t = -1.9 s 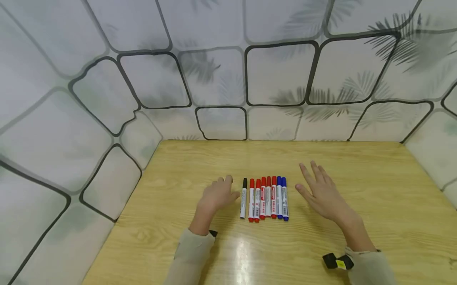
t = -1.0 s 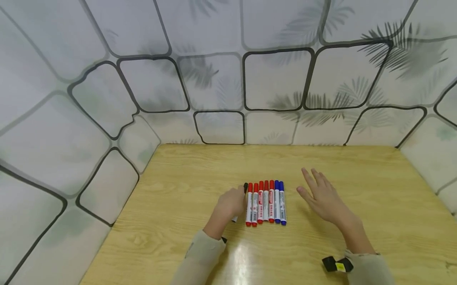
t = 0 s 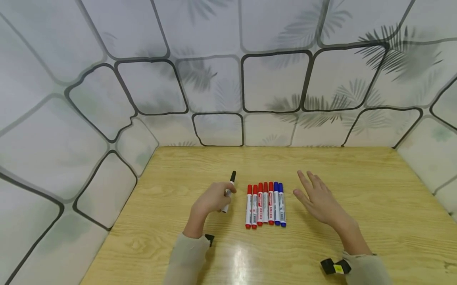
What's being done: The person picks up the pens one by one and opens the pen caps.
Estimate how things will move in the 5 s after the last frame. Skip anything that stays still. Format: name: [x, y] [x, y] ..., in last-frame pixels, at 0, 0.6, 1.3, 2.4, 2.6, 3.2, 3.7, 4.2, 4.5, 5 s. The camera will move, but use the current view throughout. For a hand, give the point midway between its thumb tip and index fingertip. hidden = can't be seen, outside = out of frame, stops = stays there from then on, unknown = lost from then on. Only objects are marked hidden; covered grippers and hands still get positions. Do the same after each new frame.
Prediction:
black whiteboard marker: [228, 194] [231, 186] [244, 186] [262, 198] [264, 200] [267, 200] [266, 198] [225, 176] [228, 179] [223, 177]
black marker cap: [233, 177] [236, 167] [261, 183] [275, 200] [276, 201] [278, 201] [277, 198] [295, 193] [305, 190] [310, 192]
left hand: [233, 195] [233, 188] [241, 186] [256, 199] [258, 199] [262, 200] [265, 201] [225, 181] [226, 180] [221, 182]

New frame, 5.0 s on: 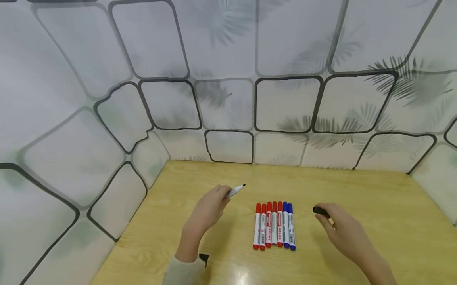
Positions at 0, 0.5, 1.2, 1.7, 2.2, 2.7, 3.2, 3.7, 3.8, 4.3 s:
black whiteboard marker: [233, 192] [205, 179] [190, 176] [193, 174] [193, 175] [194, 177] [194, 176] [193, 181] stops
black marker cap: [321, 211] [319, 215] [320, 212] [322, 210] [324, 211] [340, 206] [356, 199] [358, 197] [359, 196] [362, 194]
left hand: [231, 196] [206, 184] [188, 181] [190, 180] [190, 181] [190, 184] [188, 180] [191, 175] [195, 177] [215, 189]
right hand: [314, 213] [312, 215] [315, 215] [317, 215] [319, 214] [333, 210] [350, 201] [356, 198] [356, 197] [361, 194]

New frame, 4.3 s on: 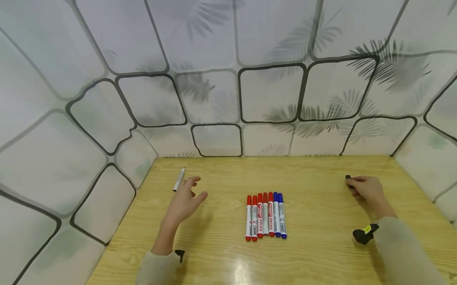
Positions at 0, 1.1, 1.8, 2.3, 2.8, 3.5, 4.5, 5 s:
red whiteboard marker: [248, 219] [248, 219] [248, 219] [248, 219] [248, 219] [248, 217] [238, 212] [245, 206]
red marker cap: [249, 200] [249, 200] [249, 200] [249, 200] [249, 200] [249, 199] [245, 199] [260, 196]
left hand: [203, 185] [220, 190] [227, 192] [229, 194] [235, 198] [248, 221] [238, 224] [241, 209]

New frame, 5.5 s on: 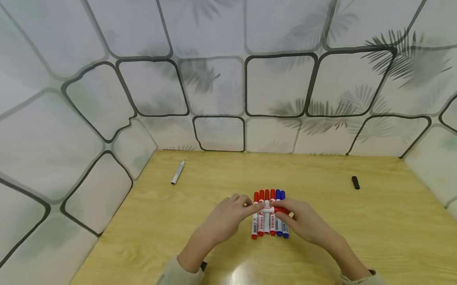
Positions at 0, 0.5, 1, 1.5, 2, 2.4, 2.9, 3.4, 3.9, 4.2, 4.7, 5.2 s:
red whiteboard marker: [263, 210] [264, 211] [266, 212] [264, 216] [261, 216] [245, 209] [223, 200] [205, 186] [190, 171] [182, 168] [177, 164] [179, 163]
red marker cap: [281, 211] [280, 212] [276, 212] [273, 216] [270, 216] [281, 208] [294, 198] [296, 198] [301, 198] [299, 201] stops

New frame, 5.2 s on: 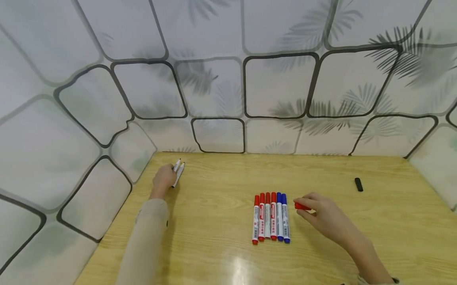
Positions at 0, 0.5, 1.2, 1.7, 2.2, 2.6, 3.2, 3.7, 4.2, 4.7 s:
red whiteboard marker: [176, 167] [180, 168] [179, 169] [175, 177] stops
red marker cap: [302, 207] [304, 205] [308, 204] [320, 199] [334, 195] [364, 188] [369, 179] [366, 178] stops
left hand: [174, 170] [178, 174] [176, 173] [184, 171] [199, 182] [197, 182] [200, 184] [203, 186] [205, 188] [206, 189]
right hand: [295, 208] [297, 207] [300, 205] [312, 201] [327, 194] [357, 188] [364, 180] stops

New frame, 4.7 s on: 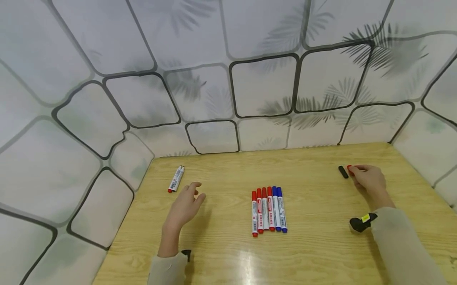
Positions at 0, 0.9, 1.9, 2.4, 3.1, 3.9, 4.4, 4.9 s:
red whiteboard marker: [255, 214] [255, 214] [255, 214] [255, 214] [254, 213] [244, 210] [246, 199] [261, 200]
left hand: [204, 188] [204, 192] [222, 198] [241, 202] [255, 222] [245, 225] [242, 205] [247, 205]
right hand: [350, 168] [349, 171] [338, 170] [327, 169] [320, 169] [315, 172] [287, 184] [272, 201]

